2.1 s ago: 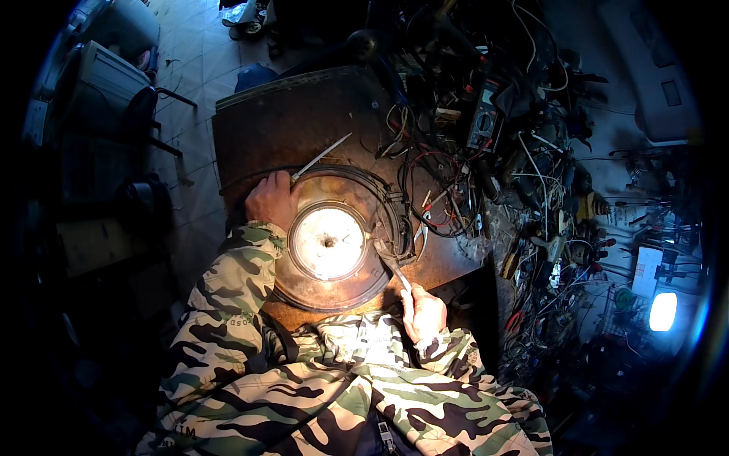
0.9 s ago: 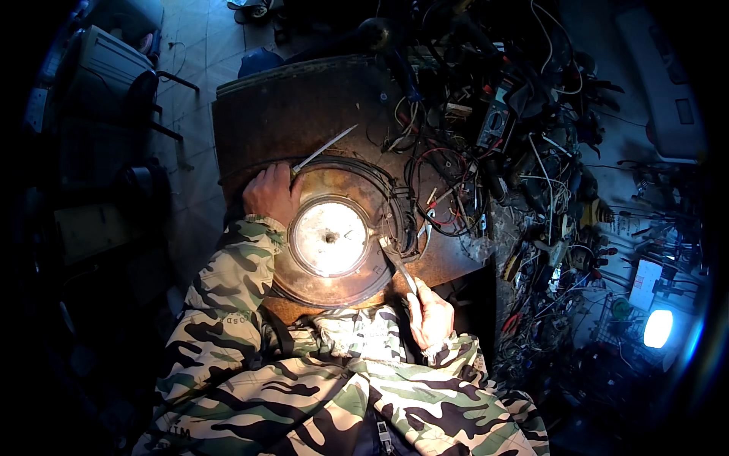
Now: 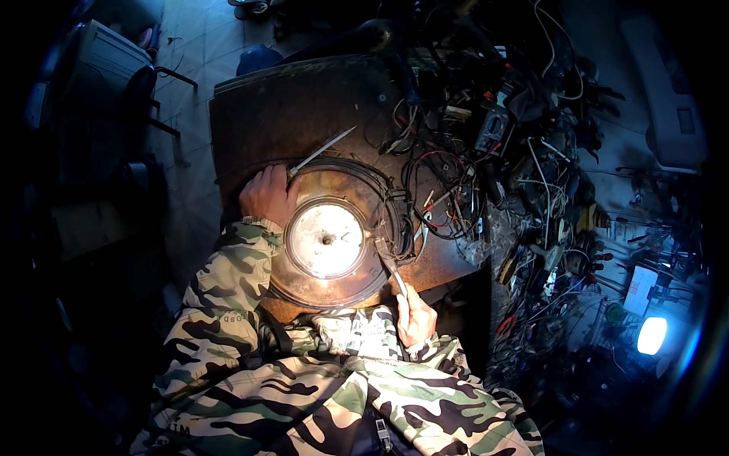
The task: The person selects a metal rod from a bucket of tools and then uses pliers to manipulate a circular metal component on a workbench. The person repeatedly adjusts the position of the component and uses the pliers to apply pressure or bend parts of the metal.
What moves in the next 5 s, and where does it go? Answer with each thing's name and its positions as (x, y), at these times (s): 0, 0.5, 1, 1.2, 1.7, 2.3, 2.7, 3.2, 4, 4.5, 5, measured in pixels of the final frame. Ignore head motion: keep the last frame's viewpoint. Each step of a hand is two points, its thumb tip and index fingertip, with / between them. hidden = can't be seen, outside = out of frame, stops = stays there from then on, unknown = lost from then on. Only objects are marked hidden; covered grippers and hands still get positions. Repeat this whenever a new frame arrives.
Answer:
long screwdriver: (311, 156) (304, 159) (305, 156) (307, 156) (302, 158) (301, 158) (302, 157) (304, 158) (305, 158) (320, 163) (219, 233)
flat bent metal pry tool: (393, 270) (399, 261) (401, 259) (404, 259) (402, 260) (404, 261) (408, 255) (412, 252) (412, 251) (398, 282) (399, 276)
left hand: (298, 177)/(282, 173) (293, 180)/(277, 173) (293, 177)/(276, 171) (295, 176)/(278, 170) (289, 179)/(274, 172) (289, 179)/(274, 171) (289, 178)/(274, 170) (289, 180)/(274, 168) (290, 180)/(275, 166) (298, 177)/(286, 167) (235, 250)/(230, 257)
right hand: (402, 296)/(403, 283) (410, 284)/(411, 271) (409, 282)/(412, 268) (412, 279)/(417, 267) (409, 282)/(413, 269) (412, 282)/(416, 267) (419, 275)/(421, 261) (428, 271)/(430, 255) (427, 271)/(429, 254) (409, 304)/(412, 288) (413, 296)/(416, 283)

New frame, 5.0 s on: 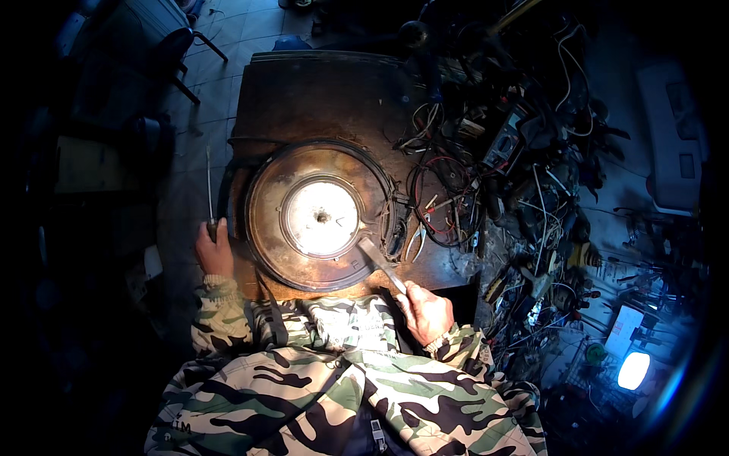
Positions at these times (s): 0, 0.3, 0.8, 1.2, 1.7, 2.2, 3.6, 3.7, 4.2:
round rusty electric pan base: (322, 218) (321, 217) (321, 205) (315, 205) (307, 208) (311, 207) (313, 207) (308, 209) hidden
long screwdriver: (210, 199) (207, 219) (222, 167) (214, 161) (217, 171) (221, 169) (222, 172) (219, 177) hidden
flat bent metal pry tool: (390, 274) (440, 247) (408, 246) (395, 237) (380, 233) (379, 230) (392, 221) (386, 227) (380, 223)
left hand: (222, 220)/(215, 227) (237, 233)/(215, 235) (227, 197)/(218, 187) (222, 186)/(213, 178) (220, 196)/(209, 194) (220, 196)/(212, 193) (221, 200)/(212, 196) (218, 203)/(211, 199) unknown
right hand: (401, 296)/(407, 284) (445, 268)/(450, 259) (434, 264)/(432, 247) (425, 247)/(416, 230) (403, 237)/(402, 233) (399, 230)/(407, 221) (414, 223)/(421, 207) (412, 225)/(421, 209) (400, 232)/(409, 212)

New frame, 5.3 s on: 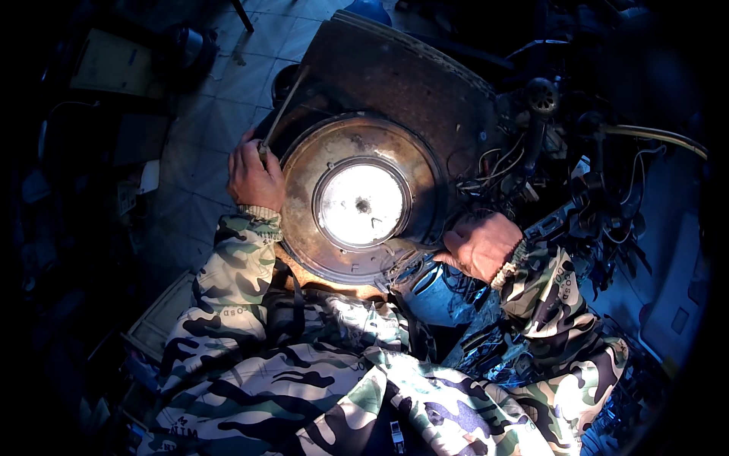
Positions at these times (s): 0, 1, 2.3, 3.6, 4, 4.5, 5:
long screwdriver: (277, 120) (276, 111) (272, 118) (339, 244) (374, 264) (470, 264) (439, 209)
flat bent metal pry tool: (424, 247) (421, 239) (422, 235) (284, 234) (327, 288) (334, 313) (252, 174)
left hand: (265, 150)/(258, 143) (266, 146)/(255, 137) (262, 157)/(252, 147) (298, 262)/(317, 243) (327, 308)/(347, 282) (340, 302)/(349, 305) (263, 184)/(266, 183)
right hand: (442, 262)/(457, 243) (434, 250)/(457, 238) (432, 246)/(460, 228) (295, 287)/(303, 279) (338, 278)/(330, 274) (433, 270)/(422, 275) (435, 233)/(440, 236)

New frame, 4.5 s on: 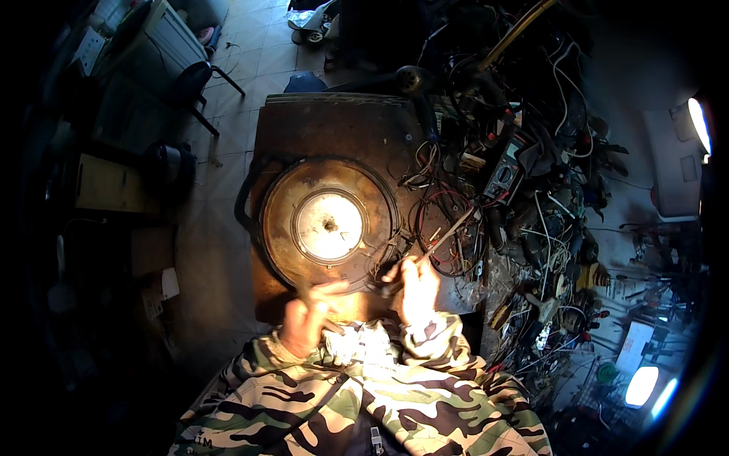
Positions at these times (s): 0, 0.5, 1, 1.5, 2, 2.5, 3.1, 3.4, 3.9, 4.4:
round rusty electric pan base: (329, 225) (329, 227) (339, 229) (348, 223) (345, 222) (345, 223) (344, 228) (344, 229) (345, 230) (338, 224)
long screwdriver: (439, 243) (403, 214) (385, 262) (400, 273) (396, 267) (394, 266) (393, 269) (387, 275) (388, 277) (387, 271)
flat bent metal pry tool: (323, 316) (248, 239) (269, 191) (273, 196) (269, 205) (269, 206) (265, 208) (266, 206) (266, 207) (279, 204)
left hand: (324, 303)/(336, 308) (257, 244)/(262, 244) (276, 198)/(276, 202) (284, 201)/(275, 208) (283, 208)/(264, 215) (284, 209)/(263, 215) (282, 213)/(259, 219) (282, 213)/(261, 221) (281, 214)/(260, 221) (284, 215)/(268, 217)
right hand: (407, 261)/(399, 269) (407, 234)/(416, 237) (395, 281)/(404, 284) (418, 289)/(432, 281) (428, 272)/(429, 264) (416, 274)/(428, 267) (411, 280)/(428, 269) (407, 286)/(423, 277) (406, 289)/(421, 280) (406, 281)/(419, 272)

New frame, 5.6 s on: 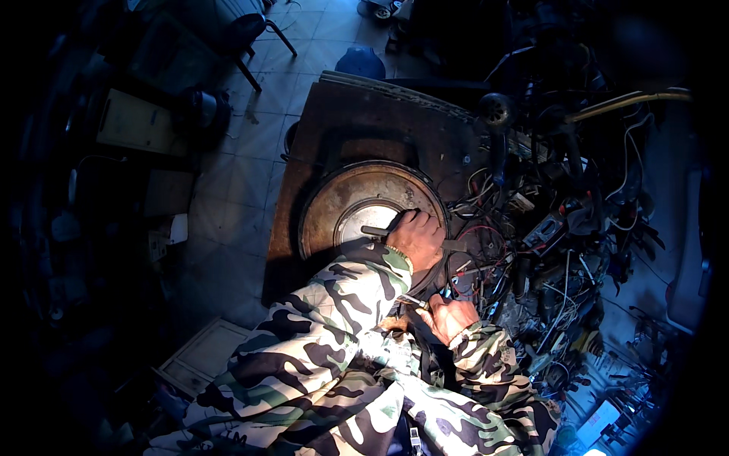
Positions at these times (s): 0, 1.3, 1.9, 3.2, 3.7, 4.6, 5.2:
long screwdriver: (413, 301) (410, 293) (409, 291) (409, 287) stops
flat bent metal pry tool: (382, 233) (316, 213) (295, 257) (328, 249) (295, 247) (349, 284) (348, 284)
left hand: (437, 248)/(437, 236) (337, 246)/(341, 213) (362, 289)/(348, 229) (326, 260)/(320, 251) (305, 248)/(293, 245) (343, 294)/(337, 285) (348, 293)/(333, 291)
right hand: (421, 313)/(438, 310) (421, 308)/(438, 302) (425, 309)/(441, 303) (420, 304)/(436, 298) stops

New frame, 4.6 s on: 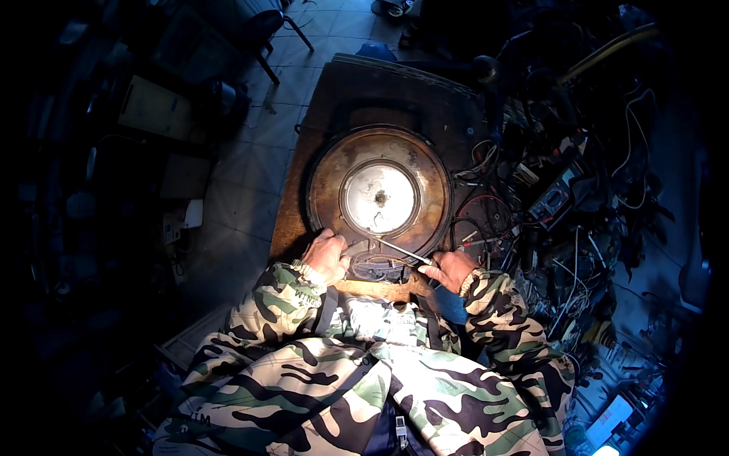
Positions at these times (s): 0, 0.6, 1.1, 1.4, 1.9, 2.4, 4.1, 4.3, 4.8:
long screwdriver: (412, 254) (412, 254) (419, 246) (416, 238) (414, 232) (399, 230) (415, 221) (417, 218) (423, 220)
left hand: (346, 259)/(341, 251) (352, 258)/(337, 255) (355, 258)/(340, 257) (358, 257)/(342, 256) (364, 257)/(347, 256) (358, 261)/(342, 260) stops
right hand: (421, 270)/(439, 269) (420, 268)/(439, 267) (441, 263)/(460, 256) (436, 252)/(452, 241) (440, 241)/(445, 238) (427, 224)/(438, 233) (432, 218)/(448, 209) (437, 219)/(448, 197) (440, 222)/(449, 200)

